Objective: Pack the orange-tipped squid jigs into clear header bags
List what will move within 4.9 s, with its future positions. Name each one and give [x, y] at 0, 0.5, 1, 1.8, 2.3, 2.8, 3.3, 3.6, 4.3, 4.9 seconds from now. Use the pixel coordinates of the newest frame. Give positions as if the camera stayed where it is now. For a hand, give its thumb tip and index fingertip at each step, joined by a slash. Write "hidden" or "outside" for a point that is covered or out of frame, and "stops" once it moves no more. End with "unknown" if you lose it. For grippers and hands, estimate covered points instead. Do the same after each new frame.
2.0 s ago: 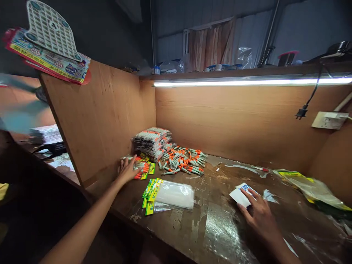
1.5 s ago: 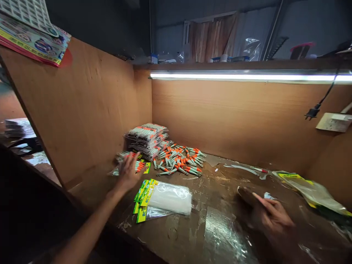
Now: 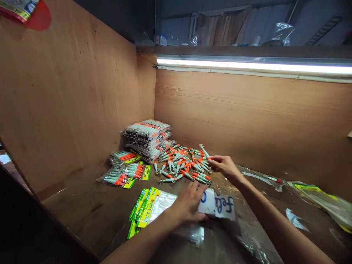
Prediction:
folded white card with blue lettering: [216, 205] [207, 188] [207, 193] [222, 216] [221, 210] [212, 196] [212, 197] [209, 198] [212, 202] [220, 215]
orange-tipped squid jig: [206, 153] [227, 180] [226, 196] [222, 229] [220, 222] [213, 207] [215, 207] [216, 209] [219, 214] [222, 227]
pair of orange-tipped squid jigs: hidden hidden hidden hidden [232, 174] [235, 185] [224, 191] [219, 198] [219, 205] [224, 217]
left hand: [209, 220]/[210, 187] [198, 199]/[202, 177] [203, 206]/[208, 182] [213, 232]/[216, 198] [212, 227]/[215, 193] [205, 213]/[206, 185] [206, 214]/[207, 185] [207, 215]/[208, 186] [209, 220]/[213, 190] [214, 234]/[216, 199]
right hand: [207, 161]/[207, 164] [234, 184]/[229, 188] [212, 201]/[212, 203] [197, 174]/[198, 175] [235, 171]/[235, 175] [243, 186]/[241, 187] [232, 189]/[231, 194] [221, 198]/[223, 201] [222, 198]/[218, 195] [193, 165]/[195, 162]

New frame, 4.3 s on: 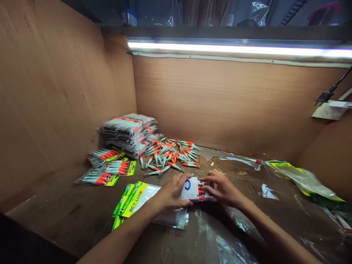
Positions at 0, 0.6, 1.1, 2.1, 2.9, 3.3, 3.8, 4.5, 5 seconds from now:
folded white card with blue lettering: [195, 188] [201, 199] [200, 201] [196, 188] [201, 200] [202, 197] [201, 194] [199, 196] [195, 198]
clear bag with yellow-green header: [147, 198] [147, 198] [147, 198] [147, 198] [147, 198] [147, 198] [147, 198] [147, 198] [161, 205]
orange-tipped squid jig: [200, 198] [203, 209] [202, 211] [201, 197] [204, 210] [204, 207] [204, 204] [206, 207] hidden
pair of orange-tipped squid jigs: [201, 190] [204, 201] [204, 203] [202, 190] [205, 203] [205, 200] [205, 196] [207, 200] hidden
orange-tipped squid jig: hidden hidden hidden [201, 180] [205, 194] [204, 192] [204, 189] hidden hidden
orange-tipped squid jig: hidden hidden hidden hidden [169, 164] [221, 166] [214, 183] hidden hidden
left hand: [191, 205]/[195, 178] [195, 217]/[198, 185] [194, 218]/[198, 185] [193, 205]/[195, 177] [194, 218]/[197, 187] [195, 217]/[198, 183] [196, 211]/[197, 181] [199, 215]/[199, 185] [181, 197]/[185, 177]
right hand: [204, 184]/[200, 181] [179, 156]/[181, 154] unknown

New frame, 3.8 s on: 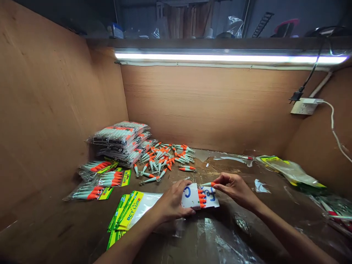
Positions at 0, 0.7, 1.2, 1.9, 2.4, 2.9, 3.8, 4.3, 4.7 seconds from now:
folded white card with blue lettering: [198, 197] [196, 199] [192, 202] [216, 214] [215, 204] [244, 210] [231, 214] [231, 215] [235, 215]
clear bag with yellow-green header: [146, 206] [146, 206] [159, 213] [170, 190] [172, 192] [174, 201] [198, 210] [196, 214] [190, 213]
left hand: [194, 215]/[193, 184] [197, 218]/[196, 188] [178, 203]/[181, 182] [174, 180]/[174, 183] [177, 177]/[178, 184] [184, 186]/[185, 190] [203, 204]/[203, 194] outside [233, 234]/[221, 211]
right hand: [216, 183]/[216, 184] [202, 192]/[202, 195] [197, 209]/[191, 181] [197, 187]/[197, 169] [202, 217]/[199, 198] [247, 219]/[250, 192] [246, 229]/[231, 193] stops

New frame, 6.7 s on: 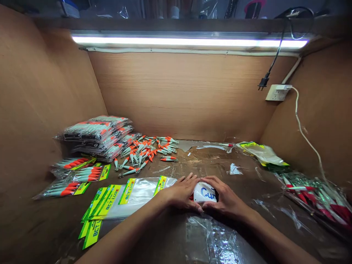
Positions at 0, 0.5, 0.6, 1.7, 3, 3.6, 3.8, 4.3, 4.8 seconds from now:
folded white card with blue lettering: [203, 193] [207, 193] [204, 184] [164, 145] [210, 168] stops
clear bag with yellow-green header: [175, 194] [177, 193] [178, 189] [165, 173] [176, 173] [182, 170] [193, 193] [200, 190] [196, 188]
right hand: [205, 207]/[200, 180] [203, 206]/[206, 172] [210, 196]/[218, 165] [206, 182]/[205, 163] [186, 171]/[182, 158] [202, 163]/[201, 165] [216, 173]/[214, 172] [223, 201]/[221, 194] [211, 176]/[214, 186]

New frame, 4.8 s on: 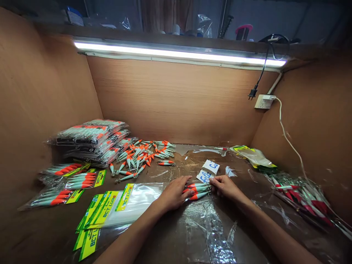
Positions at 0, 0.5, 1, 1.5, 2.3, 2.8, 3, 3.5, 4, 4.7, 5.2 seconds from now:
clear bag with yellow-green header: [196, 191] [193, 197] [191, 200] [193, 205] [194, 193] [198, 190] [199, 193] [196, 196] [194, 201] [193, 208] [194, 206]
left hand: [194, 192]/[193, 178] [192, 190]/[189, 181] [194, 195]/[191, 184] [198, 197]/[194, 192] [200, 193]/[194, 183] [200, 187]/[198, 189] [200, 187]/[195, 188] [200, 189]/[197, 185] [198, 190]/[192, 183] [200, 198]/[196, 198] [199, 194]/[195, 195]
right hand: [209, 179]/[213, 189] [209, 181]/[206, 172] [206, 180]/[203, 171] [208, 179]/[205, 171] [200, 188]/[200, 188] [201, 186]/[203, 189] [202, 187]/[202, 187] [206, 182]/[206, 170] [207, 186]/[204, 184] [208, 188]/[207, 189] [202, 193]/[200, 196]

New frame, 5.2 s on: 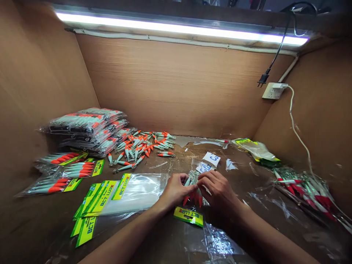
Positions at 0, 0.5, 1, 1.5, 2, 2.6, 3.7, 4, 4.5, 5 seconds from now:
clear bag with yellow-green header: [192, 198] [191, 197] [195, 193] [194, 187] [195, 189] [196, 187] [197, 188] [198, 194] [196, 192] [195, 195]
left hand: [197, 186]/[193, 187] [197, 187]/[194, 186] [198, 182]/[196, 177] [197, 181]/[193, 182] [199, 180]/[197, 181] [197, 179]/[195, 180] [203, 186]/[200, 187] [205, 189]/[201, 189] [204, 187]/[201, 190] [202, 188]/[196, 189]
right hand: [200, 185]/[198, 188] [202, 183]/[197, 177] [206, 175]/[206, 165] [199, 180]/[199, 183] [200, 177]/[201, 181] [200, 179]/[198, 179] [210, 175]/[207, 174] [210, 180]/[206, 180] [210, 182]/[207, 183] [209, 180]/[208, 183]

